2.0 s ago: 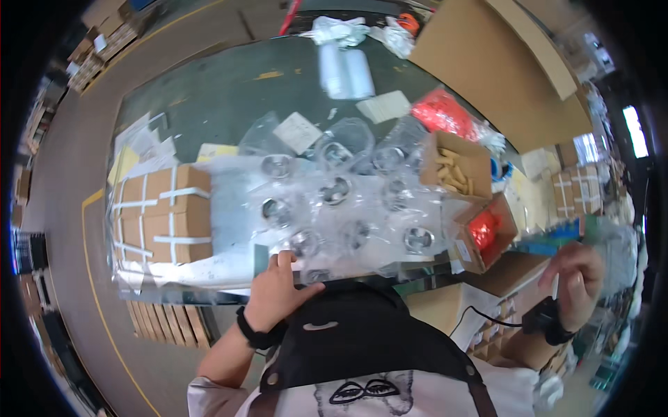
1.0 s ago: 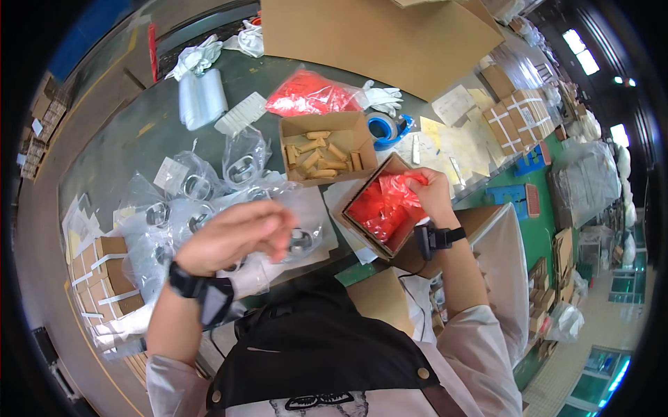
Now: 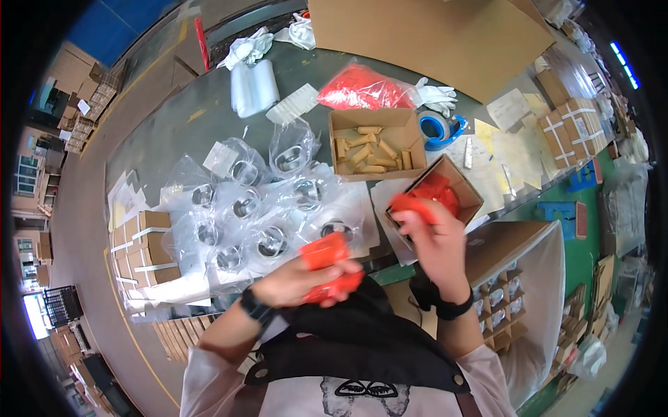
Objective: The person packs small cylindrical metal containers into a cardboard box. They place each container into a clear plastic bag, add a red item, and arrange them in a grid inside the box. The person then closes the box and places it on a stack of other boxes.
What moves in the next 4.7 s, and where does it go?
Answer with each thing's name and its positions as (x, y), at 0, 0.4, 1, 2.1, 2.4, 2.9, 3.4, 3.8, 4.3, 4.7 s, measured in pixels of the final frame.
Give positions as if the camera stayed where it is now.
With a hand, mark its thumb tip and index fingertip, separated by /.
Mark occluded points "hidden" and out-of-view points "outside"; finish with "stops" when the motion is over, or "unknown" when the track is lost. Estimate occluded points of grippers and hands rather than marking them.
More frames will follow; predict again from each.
bunch of red packets: (330, 267) (288, 291) (258, 278) (266, 267) (255, 260) (237, 253) (242, 258) (239, 279) (248, 287) (248, 287)
small red packet: (411, 206) (340, 239) stops
small red packet: hidden hidden (332, 203) (301, 192) stops
small red packet: hidden hidden hidden (288, 135) (294, 155) hidden hidden hidden (295, 156) (295, 156)
small red packet: hidden hidden hidden hidden hidden hidden hidden (237, 205) (257, 200) (251, 200)
left hand: (339, 267)/(357, 269) (290, 293)/(311, 291) (261, 279)/(286, 271) (265, 258)/(282, 256) (253, 253)/(270, 250) (241, 243)/(248, 233) (239, 253)/(247, 249) (240, 270)/(247, 263) (242, 283)/(253, 272) (258, 284)/(265, 285)
right hand: (414, 213)/(405, 205) (324, 271)/(328, 267) (335, 193)/(333, 192) (302, 132)/(305, 131) (309, 150)/(309, 149) (240, 167)/(243, 159) (227, 216)/(240, 209) (241, 204)/(241, 202) (259, 196)/(264, 196) (289, 255)/(290, 248)

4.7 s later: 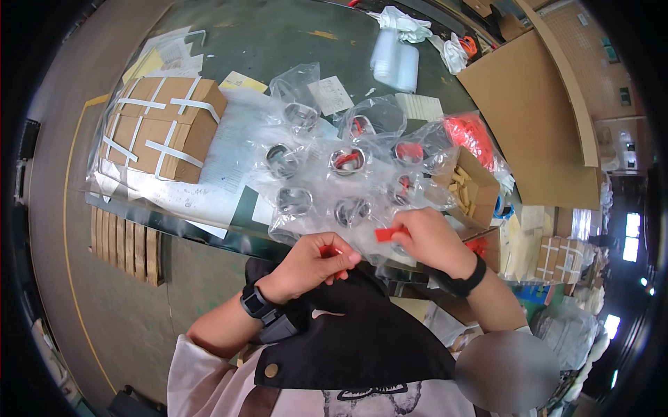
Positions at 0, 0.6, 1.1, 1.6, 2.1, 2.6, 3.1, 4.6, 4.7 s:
bunch of red packets: (331, 253) (317, 267) (275, 245) (232, 221) hidden hidden hidden hidden hidden
small red packet: (388, 235) (369, 222) (355, 213) stops
small red packet: hidden hidden (286, 221) (291, 211) (294, 203) stops
small red packet: hidden hidden hidden hidden (292, 131) (282, 147) (276, 159) stops
left hand: (355, 257)/(352, 258) (321, 261)/(328, 260) (274, 220)/(263, 208) (233, 212)/(244, 178) (229, 152)/(221, 130) (259, 145)/(259, 142) (223, 174)/(226, 168) (278, 94)/(279, 93) (279, 97)/(280, 95)
right hand: (388, 240)/(389, 234) (363, 216)/(361, 211) (302, 225)/(300, 224) (306, 206)/(306, 209) (280, 146)/(280, 144) (283, 162)/(287, 164) (508, 244)/(504, 245) (306, 113)/(307, 114) (304, 115)/(306, 116)

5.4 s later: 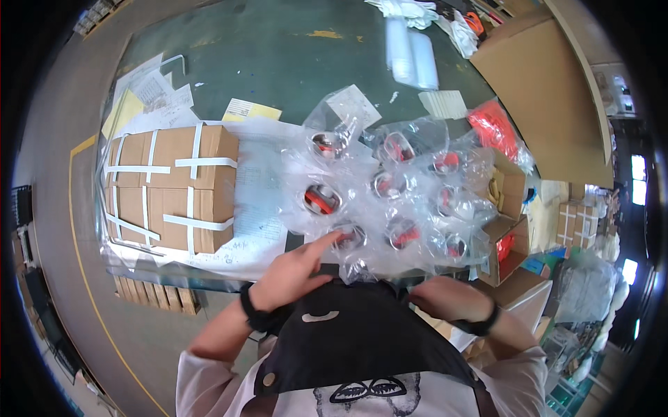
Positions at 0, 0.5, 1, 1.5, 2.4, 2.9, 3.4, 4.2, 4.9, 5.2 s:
metal cylinder in clear bag: (447, 200) (447, 200) (447, 200) (447, 200) (447, 200) (447, 200) (447, 200) (447, 200) (425, 219) (434, 214)
metal cylinder in clear bag: (348, 238) (337, 249) (330, 242) (299, 252) (292, 252) stops
metal cylinder in clear bag: (402, 234) (402, 234) (402, 234) (402, 234) (399, 228) (358, 247) (365, 250) stops
metal cylinder in clear bag: (455, 246) (455, 246) (455, 246) (455, 246) (455, 246) (455, 246) (443, 247) (422, 247) (462, 246) (462, 246)
left hand: (327, 274)/(331, 253) (336, 262)/(335, 247) (324, 264)/(316, 243) (337, 268)/(328, 253) (382, 250)/(378, 234) (344, 267)/(351, 244) (433, 251)/(437, 240) (412, 255)/(409, 243) (417, 246)/(416, 232) (412, 239)/(420, 214)
right hand: (415, 301)/(411, 293) (338, 249)/(342, 238) (344, 263)/(337, 245) (398, 287)/(399, 279) (406, 251)/(399, 240) (400, 286)/(396, 279) (442, 246)/(441, 241) (421, 262)/(421, 250) (422, 222)/(425, 211) (432, 238)/(432, 222)

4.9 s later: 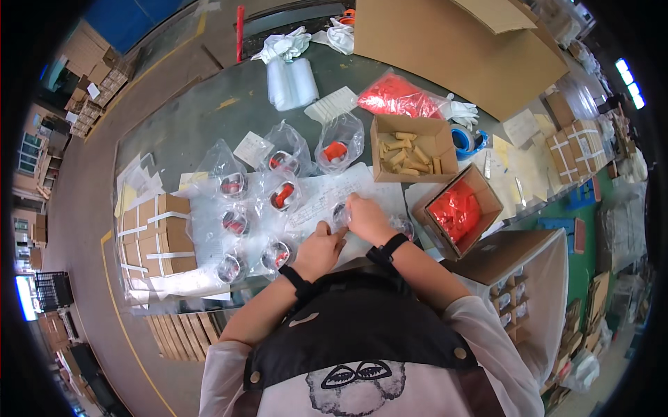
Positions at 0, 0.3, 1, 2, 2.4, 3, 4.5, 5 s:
metal cylinder in clear bag: (282, 163) (282, 163) (282, 163) (282, 163) (282, 163) (282, 163) (292, 174) (291, 175)
metal cylinder in clear bag: (334, 153) (334, 153) (334, 153) (334, 153) (334, 153) (335, 167) (342, 169) (342, 169)
metal cylinder in clear bag: (284, 195) (284, 195) (284, 195) (297, 219) (301, 224) (357, 223) stops
metal cylinder in clear bag: (343, 215) (347, 206) (347, 199) (359, 221) stops
left hand: (343, 243)/(341, 230) (340, 238)/(339, 212) (312, 267)/(312, 254) (300, 243)/(300, 229) (298, 249)/(300, 227) (334, 185)/(333, 181) (300, 194)/(295, 173) (308, 198)/(306, 193)
right hand: (348, 220)/(349, 208) (355, 230)/(350, 215) (354, 220)/(350, 211) (316, 229)/(310, 225) (317, 239)/(309, 229) (347, 173)/(346, 160) (321, 185)/(307, 179) (321, 179)/(302, 179)

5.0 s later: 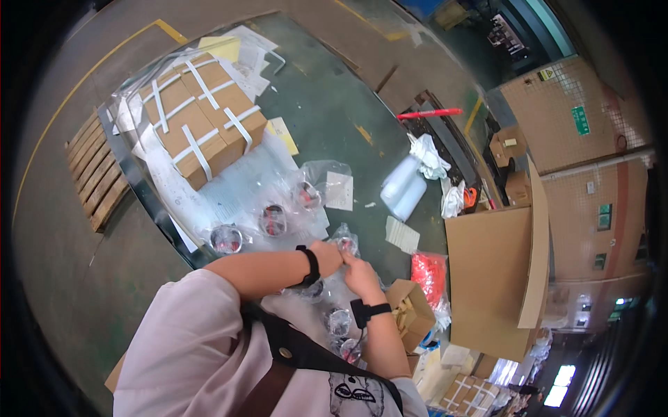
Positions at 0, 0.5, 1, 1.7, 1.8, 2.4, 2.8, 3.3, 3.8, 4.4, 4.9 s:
metal cylinder in clear bag: (307, 195) (307, 195) (307, 195) (301, 191) (299, 199) (306, 208) (302, 197) (300, 322) (299, 348) outside outside
metal cylinder in clear bag: (273, 220) (271, 225) (269, 229) (281, 234) stops
metal cylinder in clear bag: (339, 322) (339, 322) (339, 322) (339, 322) (339, 322) (339, 322) (339, 322) (339, 322) (330, 307) outside outside
metal cylinder in clear bag: (227, 239) (227, 239) (227, 239) (227, 239) (227, 239) (227, 239) (240, 239) (256, 260) (238, 249) outside hidden
metal cylinder in clear bag: (274, 282) (274, 282) (274, 282) (274, 282) (274, 282) (274, 282) (274, 282) (274, 282) (265, 259) outside outside
left hand: (330, 268)/(331, 263) (267, 220)/(275, 209) (256, 238)/(258, 228) (282, 202)/(287, 192) (290, 191)/(293, 183) (276, 214)/(286, 202) (235, 259)/(258, 236) (247, 279)/(266, 270) (236, 249)/(247, 240) outside (265, 416)/(268, 412)
right hand: (351, 270)/(341, 253) (270, 231)/(281, 216) (263, 252)/(267, 235) (294, 200)/(312, 180) (296, 208)/(310, 189) (294, 224)/(296, 221) (299, 208)/(306, 192) (299, 328)/(321, 307) (316, 341)/(325, 327) outside outside

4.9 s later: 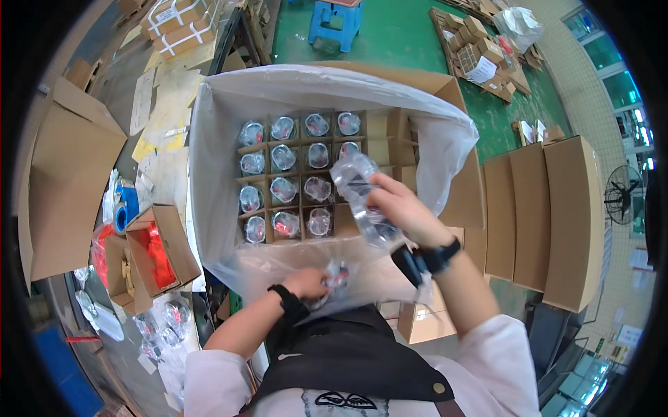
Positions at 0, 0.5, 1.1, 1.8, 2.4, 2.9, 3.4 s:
metal cylinder in clear bag: (355, 177) (359, 164) hidden hidden hidden hidden hidden
metal cylinder in clear bag: (336, 278) (337, 282) (389, 143) hidden hidden hidden hidden
metal cylinder in clear bag: (175, 313) (175, 313) (175, 313) (175, 313) (175, 313) (175, 313) (197, 316)
left hand: (329, 290)/(327, 278) (332, 303)/(327, 293) (386, 171)/(376, 163) (384, 239)/(387, 222) (294, 290)/(295, 276) (198, 383)/(189, 387) (193, 326)/(182, 317)
right hand: (373, 202)/(365, 197) (360, 153)/(378, 152) (415, 193)/(415, 185) (372, 123)/(386, 115) (379, 115)/(379, 116) (205, 325)/(189, 308) (202, 330)/(187, 307)

